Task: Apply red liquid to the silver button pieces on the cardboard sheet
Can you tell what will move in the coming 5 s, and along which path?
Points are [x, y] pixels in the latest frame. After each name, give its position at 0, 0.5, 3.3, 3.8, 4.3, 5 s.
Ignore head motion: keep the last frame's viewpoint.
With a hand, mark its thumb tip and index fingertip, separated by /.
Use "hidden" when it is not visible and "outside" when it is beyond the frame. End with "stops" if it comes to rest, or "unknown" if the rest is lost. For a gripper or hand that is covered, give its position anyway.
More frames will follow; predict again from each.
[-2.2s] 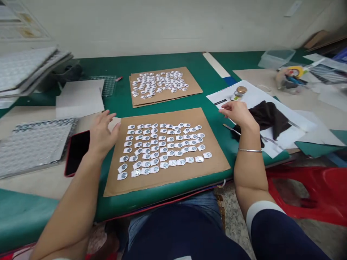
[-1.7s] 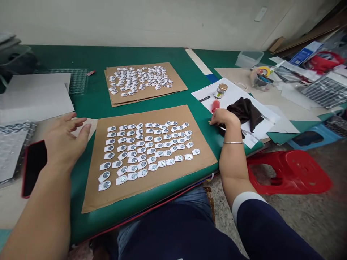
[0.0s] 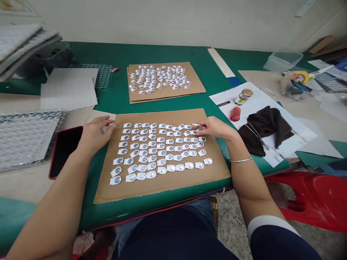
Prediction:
red squeeze bottle: [235, 113] [235, 113] [235, 110] [237, 102] [248, 99] [241, 102]
thin metal pick tool: [200, 126] [204, 123] hidden [180, 125] [193, 127] [193, 130]
cardboard sheet with rows of silver buttons: [162, 150] [161, 150] [153, 157] stops
right hand: [197, 133]/[207, 131] [201, 130]/[204, 129] [231, 112]/[240, 107] [235, 106]/[233, 97] [257, 92]/[241, 97] [244, 94]/[234, 101]

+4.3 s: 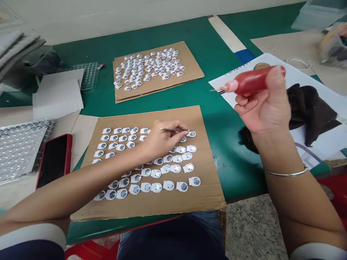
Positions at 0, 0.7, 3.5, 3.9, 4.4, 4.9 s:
red squeeze bottle: [254, 82] [249, 89] [216, 112] [207, 118] stops
left hand: [187, 133]/[188, 131] [187, 135]/[192, 134] [190, 154]/[197, 148] stops
right hand: [273, 65]/[246, 79] [246, 73]/[233, 87] [198, 109]/[201, 112] [186, 119]/[191, 119] [187, 122]/[192, 121] [189, 122]/[193, 120]

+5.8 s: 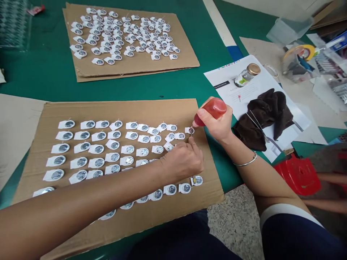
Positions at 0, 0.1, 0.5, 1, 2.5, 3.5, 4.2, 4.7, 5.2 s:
red squeeze bottle: [211, 111] [211, 111] [214, 109] [212, 110] [224, 125] stops
thin metal pick tool: [194, 172] [194, 172] [187, 164] [181, 146] [178, 135] [178, 133] [179, 132] [178, 130] [178, 129]
left hand: [192, 151]/[195, 143] [192, 150]/[195, 143] [184, 144]/[188, 146] [186, 140]/[187, 145] [187, 135]/[190, 138] stops

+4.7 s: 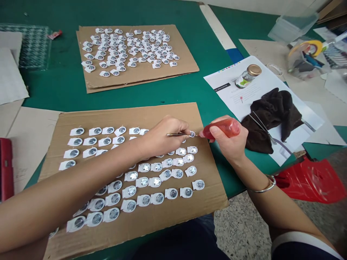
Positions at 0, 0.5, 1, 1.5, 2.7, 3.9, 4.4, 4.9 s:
red squeeze bottle: [222, 129] [221, 130] [238, 119] [261, 105] [209, 121] [197, 123] [198, 122] [201, 123]
thin metal pick tool: [178, 134] [178, 133] [178, 132] [177, 128] [173, 173] [179, 187] stops
left hand: [187, 136]/[189, 141] [188, 136]/[189, 140] [189, 136]/[190, 140] [189, 133]/[190, 135] [173, 157]/[178, 160] [180, 160]/[181, 161] stops

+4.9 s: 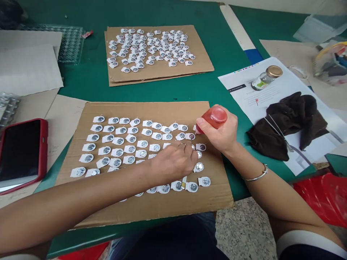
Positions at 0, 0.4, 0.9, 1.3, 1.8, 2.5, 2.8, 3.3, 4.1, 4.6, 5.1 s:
red squeeze bottle: [213, 118] [214, 119] [215, 120] [214, 120] [214, 121] [214, 122] [213, 121] [212, 121] [265, 100] [254, 122] [251, 124]
thin metal pick tool: [185, 177] [185, 178] [184, 176] [175, 157] [173, 146] [173, 142] [173, 142] [172, 138] [170, 128] [187, 168] [187, 172]
left hand: [187, 152]/[190, 154] [187, 152]/[190, 153] [184, 152]/[188, 155] [182, 148]/[186, 151] [184, 143]/[187, 147] [184, 142]/[187, 145] [184, 142]/[187, 144] [185, 141]/[188, 143] [187, 135]/[186, 134] [200, 160]/[201, 160] [197, 160]/[199, 161]
right hand: [196, 120]/[204, 122] [196, 122]/[205, 124] [196, 122]/[206, 124] [197, 122]/[207, 124] [198, 123]/[207, 124] [197, 123]/[207, 124] [197, 124]/[205, 124] [196, 124]/[204, 124] [286, 79]/[254, 96] [249, 110]/[242, 116] [239, 118]/[236, 124]

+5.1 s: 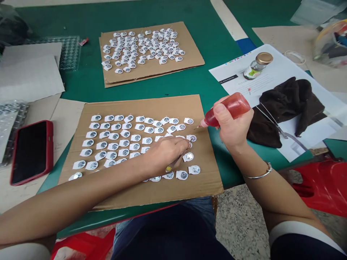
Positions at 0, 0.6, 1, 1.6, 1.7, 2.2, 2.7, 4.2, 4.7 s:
red squeeze bottle: [227, 110] [208, 117] [207, 117] [209, 116] [209, 115] [211, 117] [211, 118] stops
thin metal pick tool: [175, 162] [186, 183] [185, 183] [185, 183] [184, 182] [181, 179] [180, 177] [175, 158] [175, 155]
left hand: [184, 150]/[187, 151] [192, 157]/[191, 155] [192, 156]/[191, 155] [190, 156]/[190, 155] [190, 155]/[190, 156] [187, 152]/[188, 155] [186, 151]/[188, 154] [182, 149]/[186, 151] [181, 149]/[187, 150]
right hand: [213, 104]/[215, 111] [190, 122]/[198, 123] [191, 119]/[197, 124] [193, 117]/[200, 121] [193, 117]/[201, 120] [193, 119]/[203, 120] [192, 121]/[204, 122] stops

